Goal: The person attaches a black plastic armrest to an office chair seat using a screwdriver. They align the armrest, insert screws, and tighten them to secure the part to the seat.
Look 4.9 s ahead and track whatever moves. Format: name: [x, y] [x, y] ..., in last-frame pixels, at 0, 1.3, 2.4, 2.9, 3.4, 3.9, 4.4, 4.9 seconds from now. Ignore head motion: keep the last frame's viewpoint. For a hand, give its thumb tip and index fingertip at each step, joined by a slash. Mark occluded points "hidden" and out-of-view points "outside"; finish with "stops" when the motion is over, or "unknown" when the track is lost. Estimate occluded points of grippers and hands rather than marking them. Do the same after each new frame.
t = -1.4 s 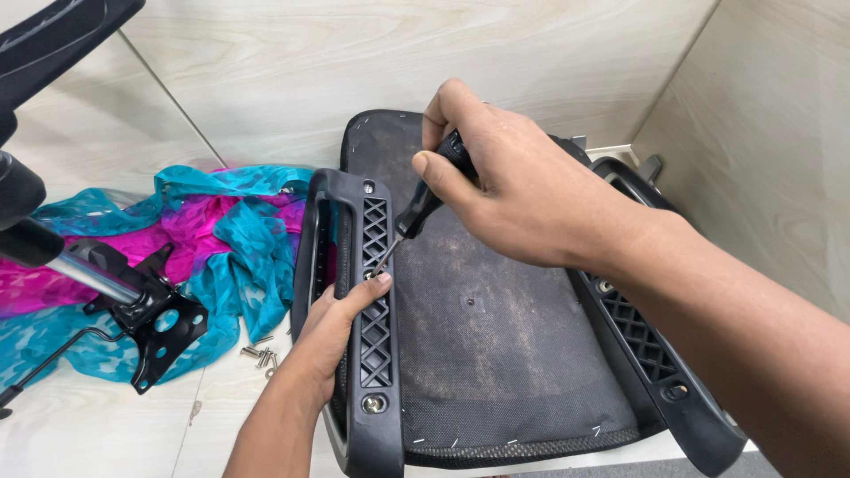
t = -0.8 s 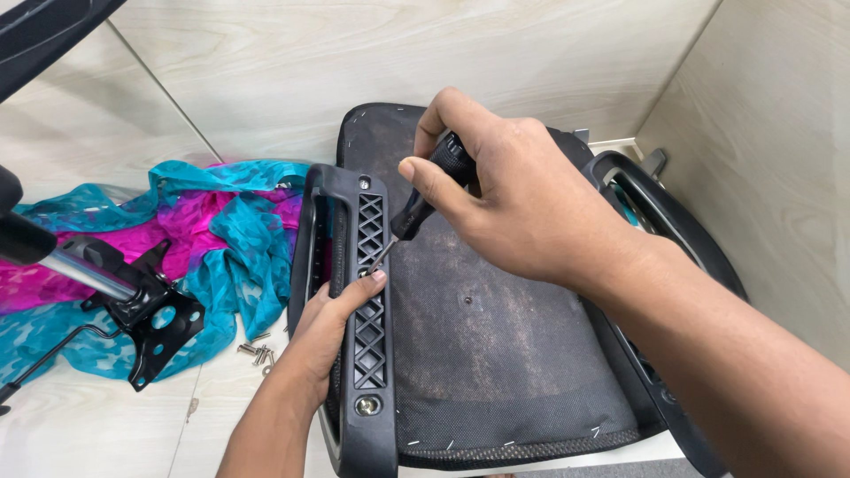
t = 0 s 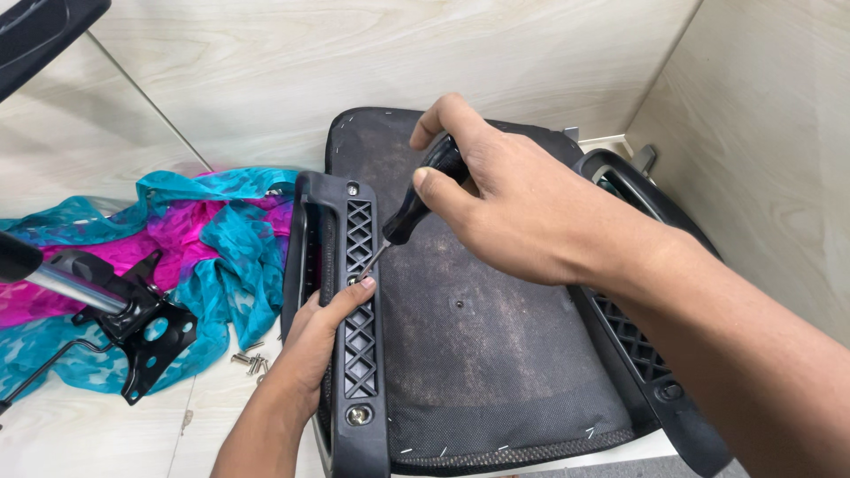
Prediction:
left hand: [366, 284]/[372, 294] [366, 284]/[369, 292] [369, 283]/[372, 296] [358, 274]/[370, 293] stops
right hand: [426, 182]/[430, 153] [414, 180]/[445, 181] [429, 190]/[433, 153] [421, 173]/[422, 152] [424, 193]/[443, 179] [417, 186]/[429, 161] [427, 210]/[433, 185] [430, 199]/[463, 193]

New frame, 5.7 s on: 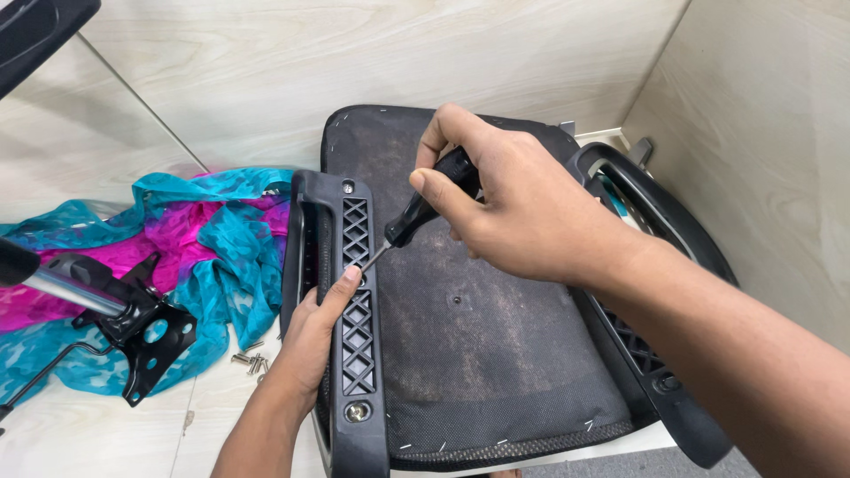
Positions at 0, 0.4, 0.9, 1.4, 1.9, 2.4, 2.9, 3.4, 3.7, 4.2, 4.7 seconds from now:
black-handled screwdriver: [416, 212] [414, 207] [415, 209] [410, 209] [402, 211] [401, 207] [396, 204] [385, 206] [374, 203] [375, 200] [378, 198]
left hand: [351, 269]/[366, 292] [352, 272]/[366, 292] [388, 299]/[354, 295] [385, 305]/[311, 276] [383, 307]/[324, 272] stops
right hand: [428, 186]/[436, 176] [417, 175]/[426, 168] [420, 192]/[423, 161] [426, 194]/[413, 150] [395, 199]/[396, 165] [405, 188]/[412, 158] [398, 186]/[391, 144] [387, 196]/[385, 159] [361, 180]/[345, 127] [354, 186]/[356, 157] [376, 176]/[391, 153]

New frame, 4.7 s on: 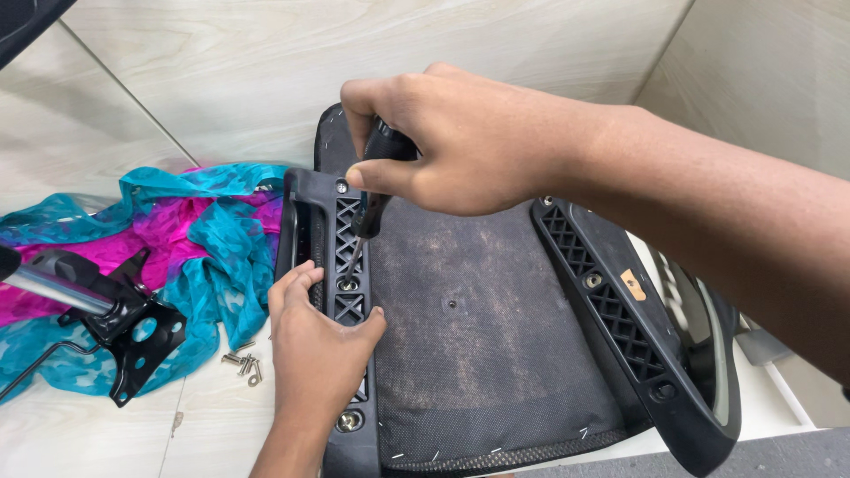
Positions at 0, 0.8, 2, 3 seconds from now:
black-handled screwdriver: [373, 202] [375, 202] [370, 204] [412, 219]
left hand: [375, 311]/[315, 276] [380, 311]/[312, 266] [359, 283]/[364, 297] [360, 284]/[367, 298]
right hand: [371, 179]/[387, 155] [367, 184]/[370, 136] [359, 181]/[360, 151] [434, 235]/[409, 216]

